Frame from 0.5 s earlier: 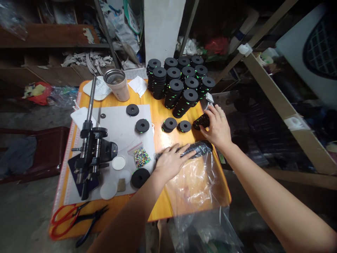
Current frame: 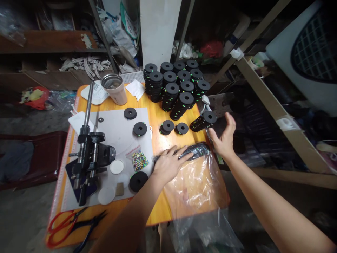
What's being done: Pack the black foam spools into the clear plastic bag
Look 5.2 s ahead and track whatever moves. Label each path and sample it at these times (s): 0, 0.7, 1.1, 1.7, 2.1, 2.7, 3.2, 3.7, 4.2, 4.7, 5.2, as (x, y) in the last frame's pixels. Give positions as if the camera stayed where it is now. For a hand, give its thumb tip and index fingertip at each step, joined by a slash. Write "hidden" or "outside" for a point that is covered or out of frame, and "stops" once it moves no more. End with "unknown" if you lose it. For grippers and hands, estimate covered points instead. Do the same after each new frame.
stack of black foam spools: (203, 122) (208, 123) (209, 124) (208, 123) (206, 123) (206, 123) (202, 124) (207, 125) (202, 127) (201, 128) outside
right hand: (208, 130)/(224, 114) (199, 133)/(208, 124) (199, 134)/(210, 122) (215, 129)/(213, 124) (213, 118)/(209, 121) (218, 120)/(209, 120) (199, 134)/(204, 122) (216, 130)/(212, 125) (206, 122)/(204, 120) (201, 127)/(205, 119) outside

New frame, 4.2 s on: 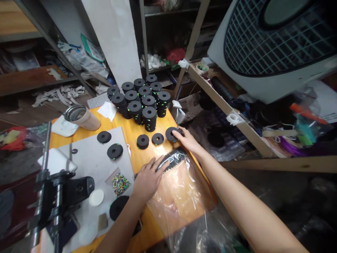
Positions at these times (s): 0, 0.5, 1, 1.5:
stack of black foam spools: (174, 134) (172, 137) outside (213, 249)
clear plastic bag: (182, 197) (182, 197) (182, 197) (185, 209)
right hand: (173, 131)/(176, 127) (169, 137)/(174, 127) outside outside/(204, 218)

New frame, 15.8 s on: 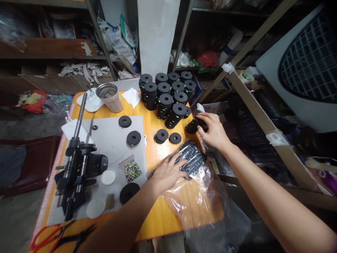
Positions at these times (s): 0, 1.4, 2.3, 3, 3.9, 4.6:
stack of black foam spools: (195, 125) (193, 126) (193, 126) (197, 123) (203, 129) (201, 128)
right hand: (199, 127)/(196, 117) (195, 128)/(196, 118) (193, 129)/(196, 116) (189, 137)/(202, 124) (194, 138)/(201, 131) (210, 130)/(206, 127)

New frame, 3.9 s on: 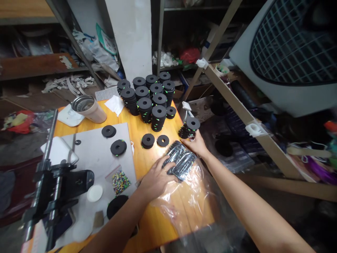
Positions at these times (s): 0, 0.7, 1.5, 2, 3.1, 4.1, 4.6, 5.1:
stack of black foam spools: (189, 128) (187, 127) (184, 135) (185, 137) outside outside (220, 213) (217, 216)
clear plastic bag: (190, 198) (190, 198) (190, 198) (190, 198) (205, 210) stops
right hand: (181, 139)/(189, 130) (195, 128)/(193, 125) (185, 137)/(181, 127) (184, 138)/(182, 126) outside outside/(233, 236) (214, 234)/(225, 201) (211, 235)/(223, 201)

